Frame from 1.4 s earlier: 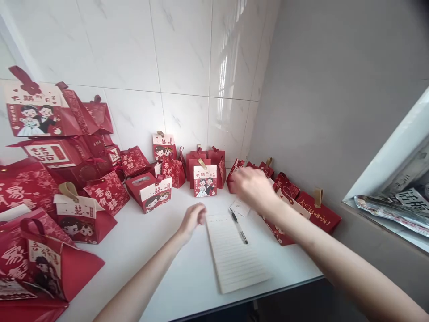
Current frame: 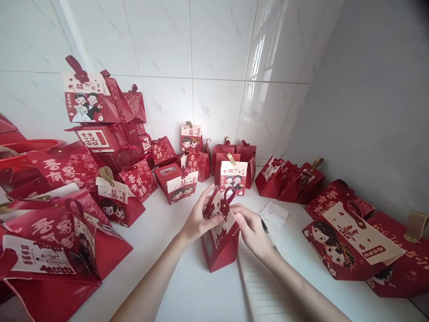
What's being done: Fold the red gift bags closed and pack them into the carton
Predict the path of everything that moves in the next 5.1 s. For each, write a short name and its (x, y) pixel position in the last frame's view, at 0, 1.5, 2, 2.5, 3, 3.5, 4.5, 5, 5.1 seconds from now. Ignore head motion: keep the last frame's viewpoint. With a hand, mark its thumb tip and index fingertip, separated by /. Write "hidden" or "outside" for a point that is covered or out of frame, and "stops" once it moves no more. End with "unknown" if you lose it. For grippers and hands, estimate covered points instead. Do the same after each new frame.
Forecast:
red gift bag with white bride-and-groom panel and red strap: (221, 234) (220, 241) (221, 240) (221, 242) (221, 242) (221, 242) (222, 243) (224, 241) (229, 227)
left hand: (225, 217)/(216, 186) (225, 219)/(217, 210) (218, 220)/(233, 208) (219, 221)/(234, 207) (220, 221)/(233, 208) (220, 220)/(235, 212) (221, 222)/(217, 208) (223, 220)/(219, 198) (224, 220)/(217, 190)
right hand: (234, 211)/(226, 216) (229, 218)/(229, 220) (230, 221)/(228, 219) (232, 220)/(229, 223) (231, 220)/(230, 223) (232, 221)/(229, 218) (230, 222)/(230, 224) (236, 213)/(234, 215) (251, 200)/(250, 202)

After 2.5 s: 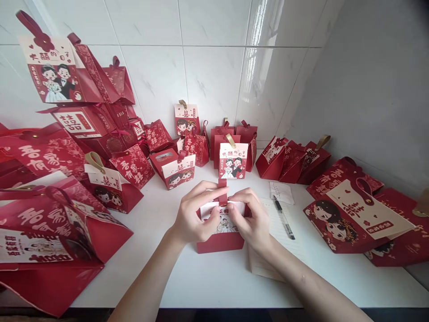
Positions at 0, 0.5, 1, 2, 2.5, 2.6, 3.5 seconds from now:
red gift bag with white bride-and-groom panel and red strap: (220, 225) (220, 226) (220, 226) (221, 226) (223, 224) (229, 210) (235, 174)
left hand: (217, 205)/(234, 189) (219, 204)/(233, 190) (219, 203)/(234, 194) (220, 205)/(215, 191) (222, 203)/(217, 180) (224, 203)/(215, 173) (227, 198)/(210, 178)
right hand: (231, 203)/(229, 206) (231, 203)/(229, 206) (231, 204)/(228, 201) (230, 204)/(230, 207) (235, 196)/(233, 198) (252, 181)/(250, 184) (254, 173)/(245, 172)

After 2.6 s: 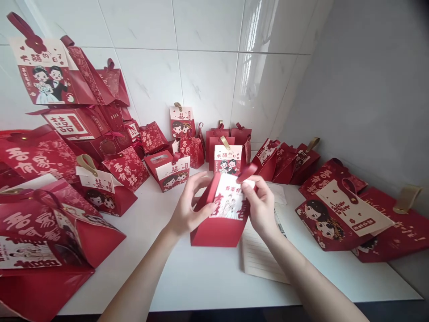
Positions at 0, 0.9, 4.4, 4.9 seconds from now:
red gift bag with white bride-and-groom panel and red strap: (222, 211) (229, 175) hidden hidden
right hand: (244, 183)/(243, 185) (247, 175)/(239, 173) unknown

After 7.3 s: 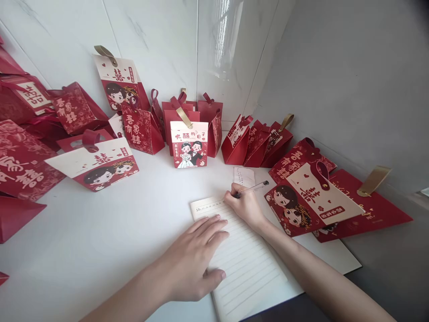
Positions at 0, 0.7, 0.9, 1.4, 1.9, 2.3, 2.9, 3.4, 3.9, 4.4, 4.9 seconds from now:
red gift bag with cream flap and two cartoon faces: (308, 200) (308, 200) (308, 200) (308, 200) (308, 200) (301, 209) (209, 210) (144, 235) (164, 217) (157, 236) (163, 238)
black and clear pen: (249, 190) (250, 189) (253, 198) (241, 241) stops
left hand: (218, 273)/(229, 239) (219, 275)/(229, 240) (219, 275)/(229, 240) (226, 274)/(220, 277) (228, 276)/(216, 282) (224, 267)/(213, 274) (155, 185)/(164, 184) (141, 186)/(161, 175) (162, 186)/(149, 193) (156, 196)/(171, 193) (158, 207)/(174, 191)
right hand: (228, 193)/(238, 200) (229, 190)/(237, 198) (234, 184)/(235, 184) (273, 200)/(273, 191) (370, 237)/(385, 216) (323, 220)/(327, 223) (241, 186)/(237, 176) (156, 194)/(166, 176) (178, 179)/(178, 184) (171, 192)/(176, 195) (175, 197)/(183, 201)

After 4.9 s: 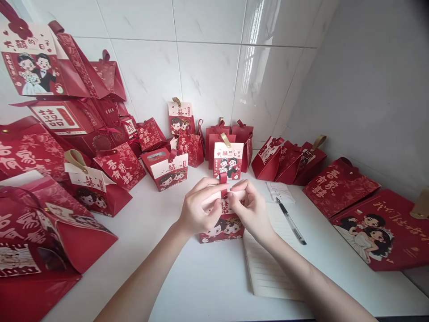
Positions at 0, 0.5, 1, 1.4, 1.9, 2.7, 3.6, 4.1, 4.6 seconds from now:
left hand: (218, 198)/(232, 187) (219, 196)/(231, 187) (218, 196)/(230, 187) (218, 195)/(230, 187) (218, 195)/(230, 188) (218, 196)/(229, 191) (167, 297)/(176, 282) (182, 288)/(183, 279) outside/(199, 296)

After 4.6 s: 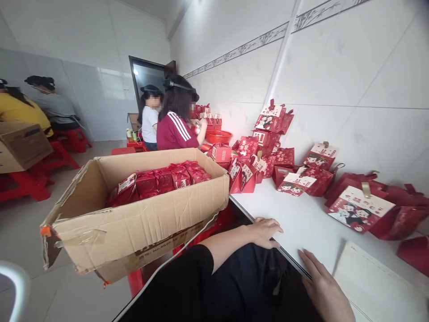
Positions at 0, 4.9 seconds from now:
left hand: (279, 248)/(283, 234) (131, 197)/(126, 199)
right hand: (305, 271)/(296, 251) (187, 164)/(187, 162)

